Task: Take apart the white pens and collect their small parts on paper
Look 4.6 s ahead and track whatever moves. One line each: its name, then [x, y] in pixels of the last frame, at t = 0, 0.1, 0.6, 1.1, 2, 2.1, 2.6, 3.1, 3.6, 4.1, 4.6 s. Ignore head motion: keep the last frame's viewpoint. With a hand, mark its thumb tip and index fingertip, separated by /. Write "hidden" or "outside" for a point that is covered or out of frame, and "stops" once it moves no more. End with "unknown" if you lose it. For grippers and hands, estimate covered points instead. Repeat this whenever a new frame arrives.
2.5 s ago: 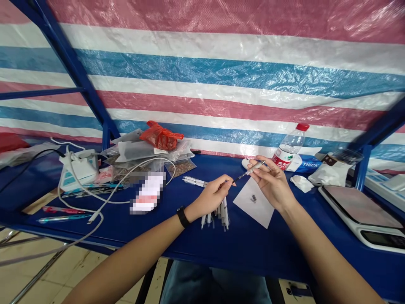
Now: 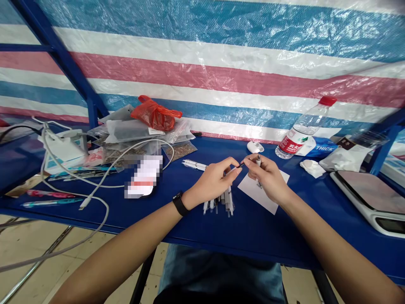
white pen: [228, 172] [225, 173] [197, 184] [195, 185] [200, 194] [200, 194] [199, 196] [189, 195] [251, 178] [246, 200] [236, 195]
translucent pen grip section: [259, 161] [264, 157] [231, 169] [240, 171] [239, 181] [240, 181] [246, 184] [244, 181] hidden hidden hidden
thin pen refill: [239, 166] [242, 163] [218, 175] hidden hidden hidden hidden hidden hidden hidden hidden
left hand: [242, 170]/[239, 173] [238, 170]/[235, 174] [211, 172]/[205, 174] [210, 172]/[204, 174] [210, 179]/[205, 180] [209, 180]/[204, 181] [202, 185]/[199, 183] [198, 184]/[196, 182] [254, 158]/[247, 160] [200, 155]/[199, 160] [195, 160]/[195, 164]
right hand: [243, 157]/[244, 165] [253, 151]/[256, 160] [215, 173]/[231, 180] [226, 157]/[236, 175] [231, 189]/[234, 185] [232, 189]/[236, 186] [231, 192]/[241, 192] [236, 180]/[242, 186] [241, 178]/[248, 183] [239, 195]/[240, 187] [242, 197]/[238, 189]

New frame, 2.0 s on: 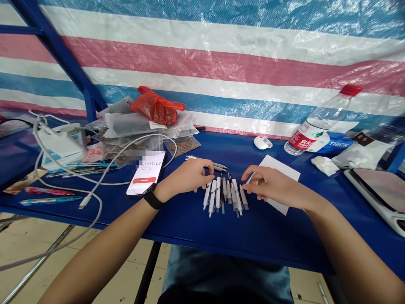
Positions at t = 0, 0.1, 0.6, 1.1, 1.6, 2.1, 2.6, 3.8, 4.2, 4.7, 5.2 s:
white pen: [207, 193] [207, 193] [205, 196] [194, 194] [266, 178] [256, 201] [246, 195] stops
white pen: [215, 165] [215, 165] [215, 165] [215, 165] [215, 165] [215, 165] [209, 164] [244, 166] [239, 159] [238, 163] [237, 165]
translucent pen grip section: [249, 180] [249, 180] [257, 184] [254, 180] hidden hidden hidden hidden hidden hidden hidden
translucent pen grip section: hidden hidden hidden hidden hidden hidden hidden hidden [249, 153] [246, 161] [247, 162]
left hand: [217, 178]/[211, 179] [216, 179]/[210, 179] [208, 183]/[205, 182] [203, 182]/[202, 181] [267, 155]/[260, 157] [205, 151]/[204, 156] [200, 156]/[200, 161] [241, 165]/[238, 182] [239, 165]/[233, 173] [236, 167]/[236, 170] [235, 168]/[235, 172]
right hand: [240, 188]/[243, 184] [242, 188]/[245, 185] [240, 192]/[250, 192] [245, 178]/[252, 185] [253, 177]/[259, 183] [248, 195]/[248, 185] [253, 198]/[246, 188] unknown

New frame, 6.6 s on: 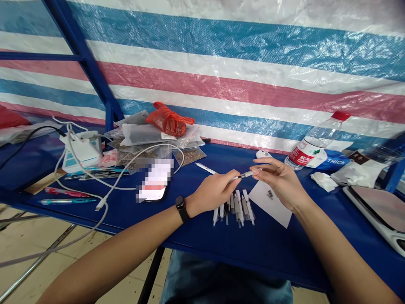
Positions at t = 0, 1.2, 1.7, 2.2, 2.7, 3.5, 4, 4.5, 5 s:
white pen: [239, 177] [235, 177] [234, 174] [229, 169] [229, 170] [226, 174] [226, 172] [229, 171] [256, 191]
translucent pen grip section: [250, 173] [291, 197] [288, 178] [244, 185] hidden hidden hidden hidden hidden
thin pen refill: hidden [247, 174] [246, 170] [241, 162] [242, 163] [232, 186] hidden hidden hidden
left hand: [239, 180]/[239, 183] [238, 179]/[238, 183] [236, 177]/[236, 179] [232, 171]/[232, 174] [234, 174]/[233, 177] [230, 174]/[231, 179] [233, 173]/[234, 178] [233, 162]/[225, 165] [225, 162]/[224, 164]
right hand: [252, 171]/[253, 162] [273, 193]/[293, 200] [273, 172]/[276, 175] [231, 190]/[239, 188] [239, 178]/[241, 182] [227, 187]/[225, 184] [236, 173]/[236, 178] [228, 183]/[229, 171] [257, 194]/[261, 198]

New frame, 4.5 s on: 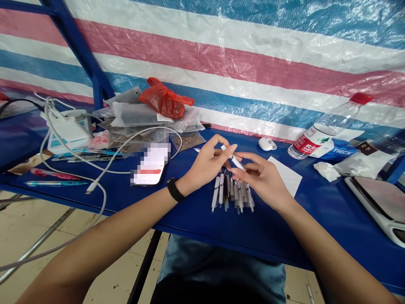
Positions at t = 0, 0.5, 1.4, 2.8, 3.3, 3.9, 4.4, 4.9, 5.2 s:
white pen: [232, 157] [259, 178] [255, 198] [259, 199] stops
white pen: [198, 150] [198, 150] [216, 160] [247, 157] [247, 158] [243, 159] [243, 159] [231, 160] [231, 159]
translucent pen grip section: hidden hidden hidden [254, 154] [255, 155] [251, 158] [254, 156] [259, 152] [273, 153]
left hand: [237, 147]/[227, 150] [227, 147]/[226, 149] [206, 157]/[212, 160] [245, 160]/[242, 163] [242, 163]/[239, 165] [241, 163]/[237, 166] [240, 163]/[236, 169] [239, 161]/[238, 166] [237, 159]/[237, 164]
right hand: [230, 169]/[231, 157] [260, 181]/[263, 186] [260, 195]/[255, 198] [253, 150]/[256, 155] [256, 151]/[259, 141] [253, 153]/[254, 140] [251, 157]/[253, 144] [265, 147]/[270, 137] [275, 140]/[274, 142]

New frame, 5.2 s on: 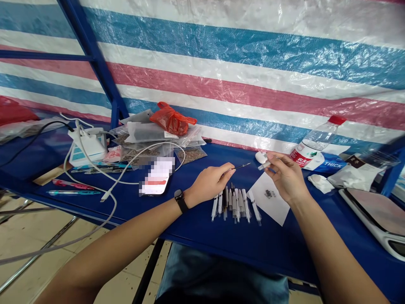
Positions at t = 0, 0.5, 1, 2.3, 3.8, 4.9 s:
white pen: [228, 171] [228, 170] [229, 171] [226, 171] [220, 178] [253, 182]
translucent pen grip section: [265, 165] [281, 171] [278, 183] hidden hidden hidden
thin pen refill: [241, 166] [241, 166] [242, 167] [239, 165] [226, 190] hidden
left hand: [234, 171]/[234, 176] [233, 172]/[233, 176] [234, 172]/[234, 176] [232, 171]/[231, 175] [221, 174]/[218, 177] [231, 165]/[230, 168]
right hand: [264, 155]/[265, 156] [268, 165]/[272, 170] [266, 185]/[272, 189] [233, 167]/[234, 173] [220, 179]/[233, 190] [251, 188]/[250, 188]

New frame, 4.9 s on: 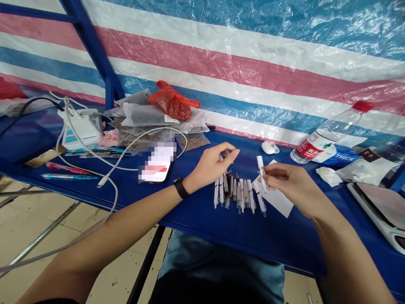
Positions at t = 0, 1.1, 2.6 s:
white pen: [261, 172] [251, 192] hidden
bunch of white pen barrels and parts: [237, 193] [232, 189] [229, 172]
left hand: [239, 153]/[236, 156] [234, 214]/[247, 195] [228, 187]/[236, 171]
right hand: [260, 179]/[257, 179] [251, 201]/[244, 196] [236, 185]/[231, 174]

